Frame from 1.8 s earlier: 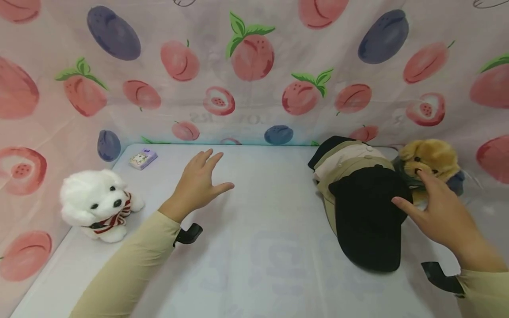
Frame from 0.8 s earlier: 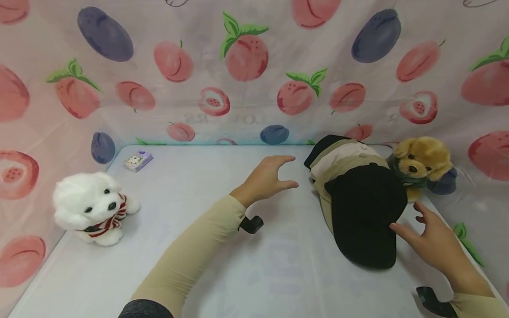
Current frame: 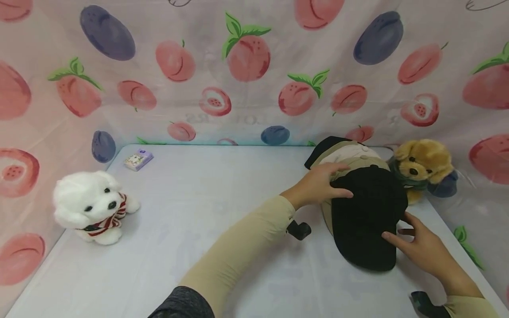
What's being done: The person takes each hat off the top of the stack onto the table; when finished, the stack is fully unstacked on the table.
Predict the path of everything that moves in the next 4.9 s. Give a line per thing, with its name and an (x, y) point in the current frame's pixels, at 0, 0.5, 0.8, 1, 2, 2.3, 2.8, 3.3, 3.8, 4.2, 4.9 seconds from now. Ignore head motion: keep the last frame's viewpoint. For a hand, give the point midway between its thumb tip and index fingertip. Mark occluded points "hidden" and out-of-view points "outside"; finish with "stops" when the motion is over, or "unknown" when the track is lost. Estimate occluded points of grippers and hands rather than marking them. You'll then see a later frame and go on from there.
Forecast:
black baseball cap: (367, 211) (367, 212) (367, 212) (368, 212) (345, 208) (330, 205) (301, 200) (279, 192) (257, 179) (241, 168) (222, 160)
left hand: (352, 180) (362, 181) (363, 181) (362, 180) (326, 175) (306, 172) (276, 167) (255, 162) (235, 149) (220, 142) (208, 133)
right hand: (395, 219) (393, 220) (394, 220) (395, 221) (377, 213) (362, 215) (332, 214) (307, 206) (283, 191) (265, 179) (243, 172)

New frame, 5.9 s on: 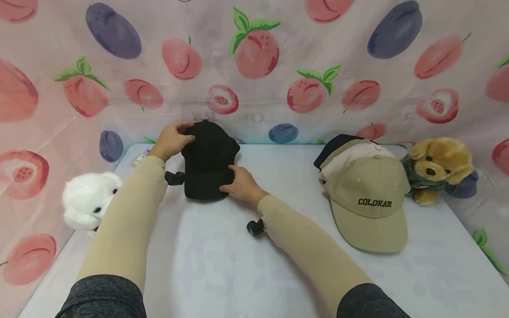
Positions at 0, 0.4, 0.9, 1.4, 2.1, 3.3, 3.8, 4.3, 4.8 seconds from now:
black baseball cap: (208, 159) (203, 158) (196, 157) stops
left hand: (195, 131) (191, 131) (184, 131) (180, 131) (192, 129) (254, 147) (275, 162) (289, 169) (292, 176)
right hand: (227, 176) (221, 176) (213, 179) (208, 181) (215, 177) (291, 176) (317, 178) (335, 183) (349, 189)

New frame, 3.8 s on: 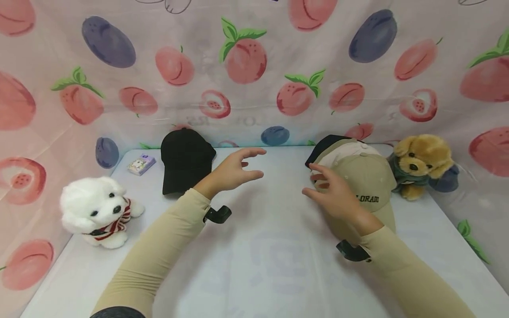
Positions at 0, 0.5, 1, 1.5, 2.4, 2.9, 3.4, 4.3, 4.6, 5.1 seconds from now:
left hand: (266, 162) (280, 169) (283, 176) (294, 178) (316, 179) (324, 180) (333, 175) (341, 175) (344, 173) (352, 176)
right hand: (307, 176) (323, 181) (337, 186) (358, 191) (391, 200) (390, 209) (385, 212) stops

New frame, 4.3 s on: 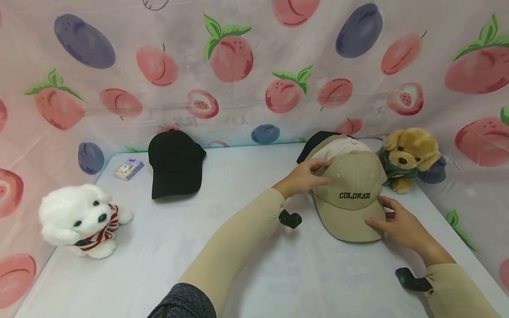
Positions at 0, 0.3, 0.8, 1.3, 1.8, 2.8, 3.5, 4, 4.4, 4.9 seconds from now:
khaki COLORADO baseball cap: (350, 193) (351, 193) (352, 196) (353, 196) (346, 193) (319, 191) (298, 190) (285, 191) (277, 192) (270, 193)
left hand: (332, 171) (335, 170) (343, 172) (342, 170) (333, 165) (304, 162) (279, 159) (266, 159) (259, 160) (254, 160)
right hand: (373, 206) (372, 206) (374, 209) (377, 209) (372, 205) (348, 200) (326, 202) (314, 205) (307, 206) (299, 205)

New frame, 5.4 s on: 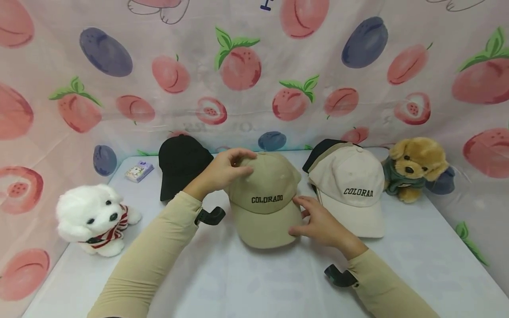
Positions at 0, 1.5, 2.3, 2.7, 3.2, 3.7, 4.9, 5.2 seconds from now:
khaki COLORADO baseball cap: (265, 198) (251, 181) (246, 174) (243, 171) (243, 169) stops
left hand: (256, 163) (240, 146) (233, 141) stops
right hand: (292, 213) (280, 199) (273, 190) (269, 187) (268, 183) (265, 182) (260, 184) (259, 185)

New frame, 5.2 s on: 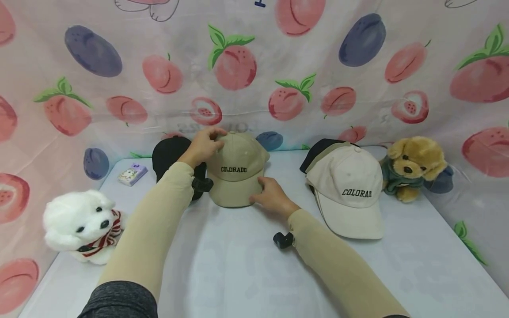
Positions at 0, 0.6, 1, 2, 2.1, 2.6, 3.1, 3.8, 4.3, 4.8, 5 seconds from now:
left hand: (226, 139) (227, 139) (226, 140) (211, 148) (210, 150) (210, 153) (217, 162) (244, 179) (269, 189) (287, 189) (292, 187)
right hand: (256, 187) (254, 188) (254, 188) (251, 186) (251, 186) (257, 186) (273, 188) (302, 196) (328, 199) (351, 202) (359, 201)

